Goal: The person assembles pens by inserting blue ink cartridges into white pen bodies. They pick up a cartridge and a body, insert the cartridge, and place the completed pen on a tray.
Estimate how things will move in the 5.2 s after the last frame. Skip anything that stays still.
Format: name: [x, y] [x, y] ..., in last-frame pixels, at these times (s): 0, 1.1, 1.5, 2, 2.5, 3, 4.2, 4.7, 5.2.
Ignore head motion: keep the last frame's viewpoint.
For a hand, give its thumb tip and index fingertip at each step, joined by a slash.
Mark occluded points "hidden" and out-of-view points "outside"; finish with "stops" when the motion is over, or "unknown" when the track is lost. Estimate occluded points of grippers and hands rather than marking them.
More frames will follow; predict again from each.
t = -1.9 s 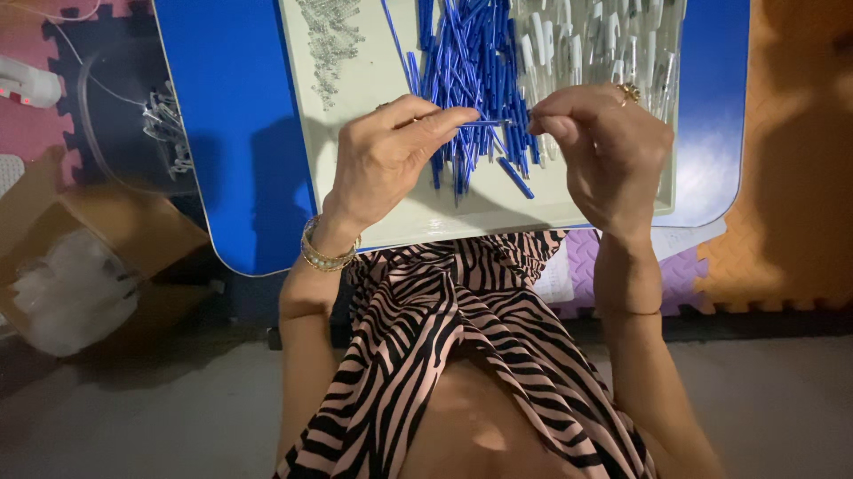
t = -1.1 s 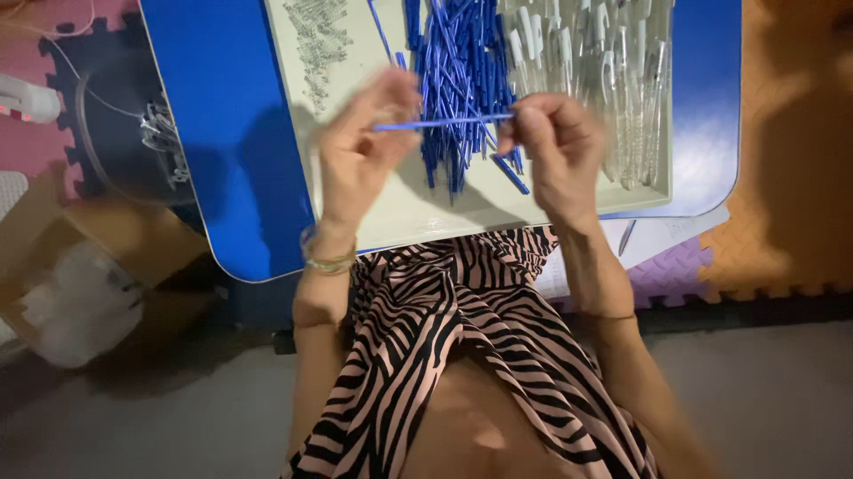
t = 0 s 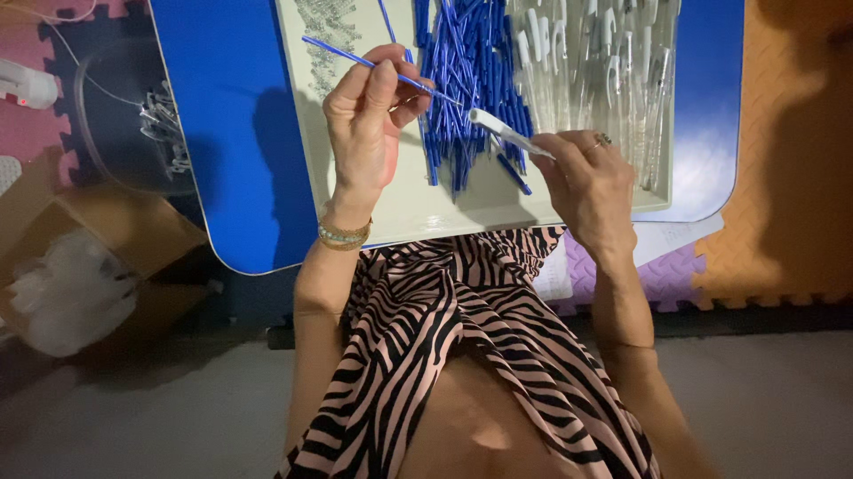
clear pen body with white top: [522, 141] [473, 133] [450, 122] [446, 116] [453, 122] [458, 118] [482, 145] [480, 152] [490, 150]
dark blue pen plunger tube: [513, 174] [513, 174] [514, 166] [527, 162] [503, 151] [515, 143] [576, 93] [541, 111] [538, 114]
left hand: [391, 73]/[404, 55] [478, 131]/[462, 75] [446, 112]/[459, 65] [460, 127]/[468, 94] [486, 129]/[486, 125] [474, 129]/[490, 124] [498, 159]/[510, 101] [500, 164]/[505, 129] [505, 167]/[509, 127]
right hand: [533, 153]/[536, 139] [494, 173]/[509, 145] [526, 170]/[529, 167] [522, 172]/[523, 152] [504, 171]/[511, 147] [549, 147]/[557, 143] [570, 93]/[603, 54] [537, 112]/[555, 88] [525, 118]/[563, 86]

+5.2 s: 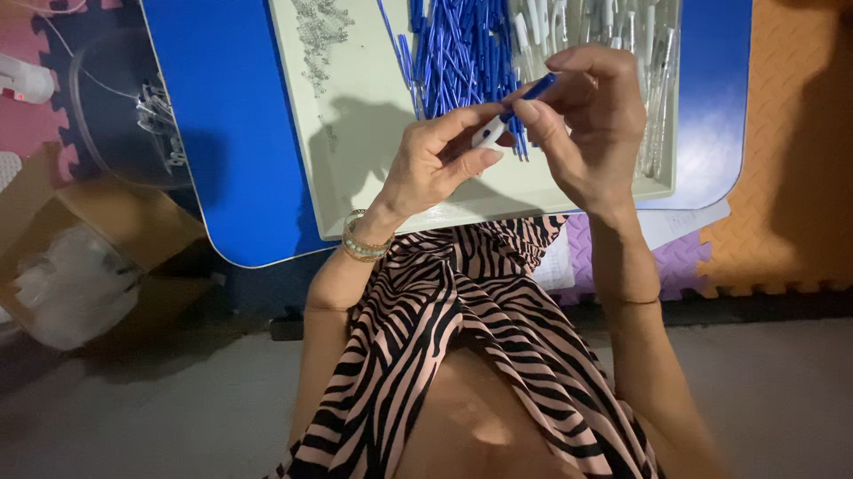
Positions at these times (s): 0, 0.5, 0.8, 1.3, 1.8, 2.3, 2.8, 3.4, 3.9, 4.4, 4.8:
dark blue pen plunger tube: [526, 97] [525, 107] [527, 115] [508, 129] [511, 130] [512, 136] [516, 125] [518, 131] [524, 131] [521, 130] [506, 143]
left hand: [499, 154]/[504, 113] [492, 160]/[496, 111] [497, 161]/[503, 119] [491, 169]/[505, 130] [489, 168]/[510, 137] [489, 167]/[510, 133] [494, 160]/[504, 125] [485, 164]/[498, 140] [483, 154]/[509, 137] [484, 150]/[511, 140] [476, 154]/[500, 147]
right hand: [517, 102]/[556, 68] [541, 101]/[550, 88] [530, 114]/[546, 99] [522, 124]/[509, 117] [519, 125]/[511, 118] [512, 133]/[523, 124] [525, 109]/[537, 110] [528, 122]/[528, 125] [529, 121]/[523, 121] [524, 123]/[523, 118] [522, 139]/[519, 128]

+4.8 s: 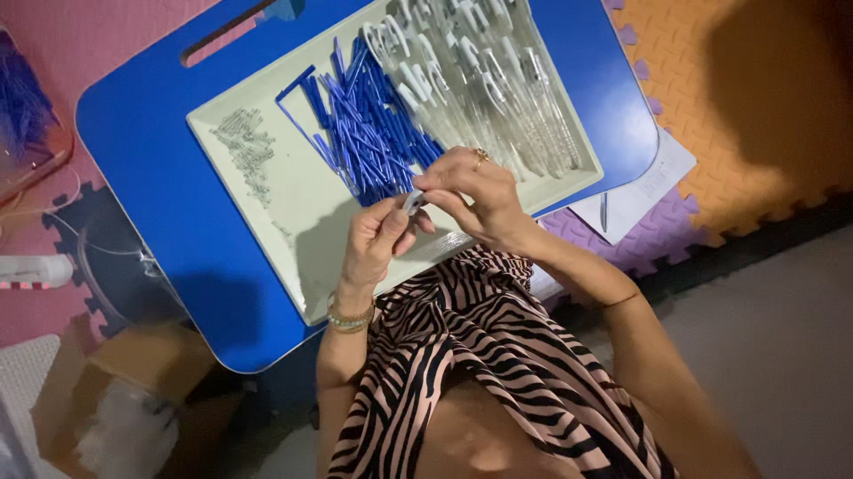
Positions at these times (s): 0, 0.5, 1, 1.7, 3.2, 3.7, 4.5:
dark blue pen plunger tube: [420, 194] [419, 197] [419, 200] [426, 197] [417, 171] [415, 171] [412, 178]
left hand: [403, 211]/[425, 196] [406, 222]/[420, 204] [404, 227]/[416, 203] [405, 228]/[419, 202] [392, 221]/[404, 188] stops
right hand: [423, 191]/[417, 183] [424, 193]/[428, 187] [419, 202]/[417, 196] [423, 185]/[428, 181] [431, 139]/[424, 131] [430, 144]/[416, 133] [418, 166]/[423, 150]

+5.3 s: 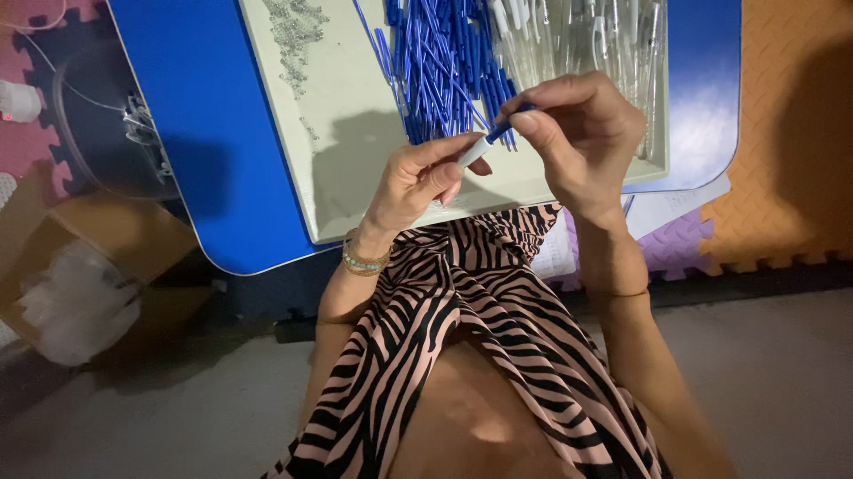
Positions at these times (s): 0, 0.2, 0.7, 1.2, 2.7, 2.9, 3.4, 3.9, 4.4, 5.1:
dark blue pen plunger tube: [507, 125] [503, 126] [482, 133] [492, 133] [494, 144] [492, 140] [501, 142] [526, 132] [529, 123] [531, 116]
right hand: [515, 113]/[532, 100] [517, 117]/[527, 102] [489, 131]/[488, 117] [499, 128]/[494, 110] [488, 153]/[505, 138] [490, 141]/[500, 131] [500, 143]/[502, 127] [557, 119]/[541, 109] [561, 104]/[547, 92] [571, 93]/[575, 79]

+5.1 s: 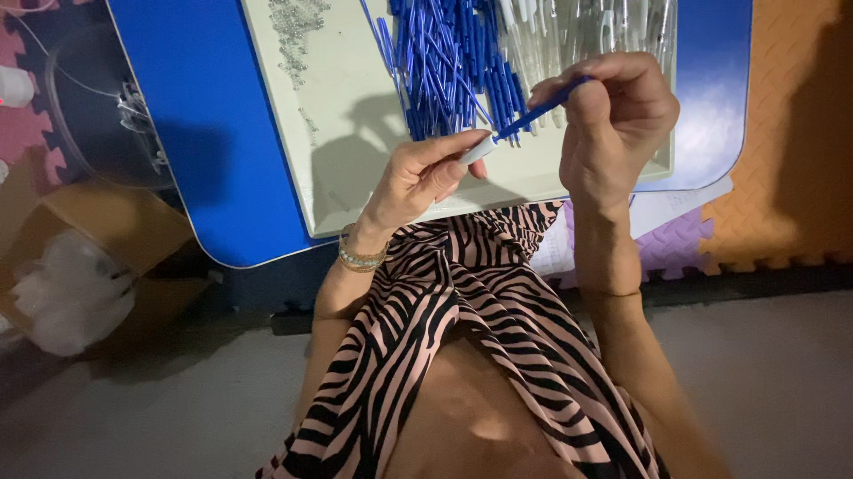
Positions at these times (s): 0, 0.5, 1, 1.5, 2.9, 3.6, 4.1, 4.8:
clear pen body with white top: [473, 153] [478, 147] [486, 151] [480, 152] [464, 147] [456, 142] [441, 129] [66, 146]
dark blue pen plunger tube: [540, 109] [546, 101] [553, 109] [547, 114] [494, 119] [475, 127] [455, 114] hidden
left hand: [461, 171]/[481, 134] [470, 164]/[485, 124] [490, 156]/[510, 145] [489, 166]/[498, 137] [463, 159]/[479, 124] [464, 157]/[473, 117] [438, 143]/[448, 103] [73, 142]/[66, 141]
right hand: [583, 86]/[586, 72] [589, 76]/[597, 66] [588, 86]/[602, 82] [586, 89]/[591, 83] [495, 98]/[528, 91] [487, 108]/[504, 103] [491, 130]/[483, 95] [497, 114]/[497, 105]

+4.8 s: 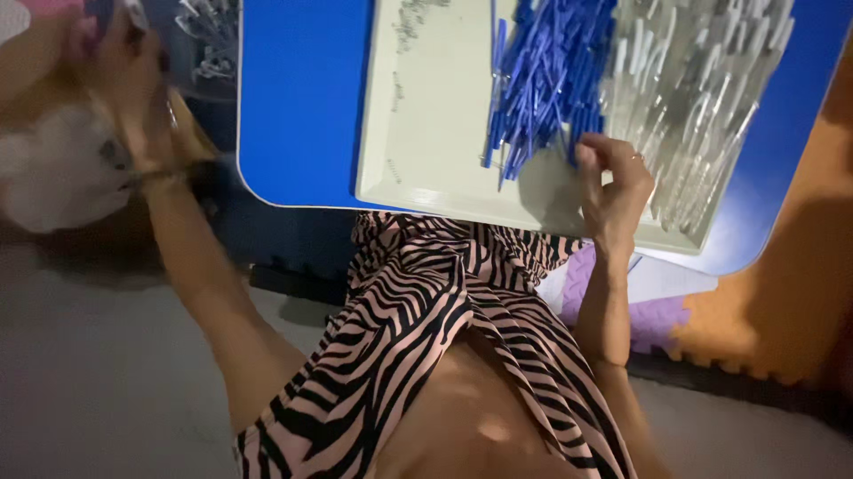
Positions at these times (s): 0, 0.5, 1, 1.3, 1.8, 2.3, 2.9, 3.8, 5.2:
thin blue ink cartridge: hidden hidden [548, 135] [597, 107] [390, 117] [345, 95] [424, 103] [430, 105] [453, 98]
left hand: [147, 28]/[141, 24] outside [547, 140]/[550, 134] [474, 80]/[475, 53] [402, 120]/[406, 110] [345, 92]/[355, 92] [425, 105]/[404, 59] [440, 113]/[456, 107] [461, 106]/[474, 95]
right hand: [585, 148]/[585, 139] [564, 135]/[573, 134] [563, 174]/[564, 165] [596, 158]/[596, 145] [443, 149]/[446, 143] [420, 107]/[418, 97] [460, 120]/[453, 96] [515, 132]/[525, 113] [603, 119]/[632, 102]

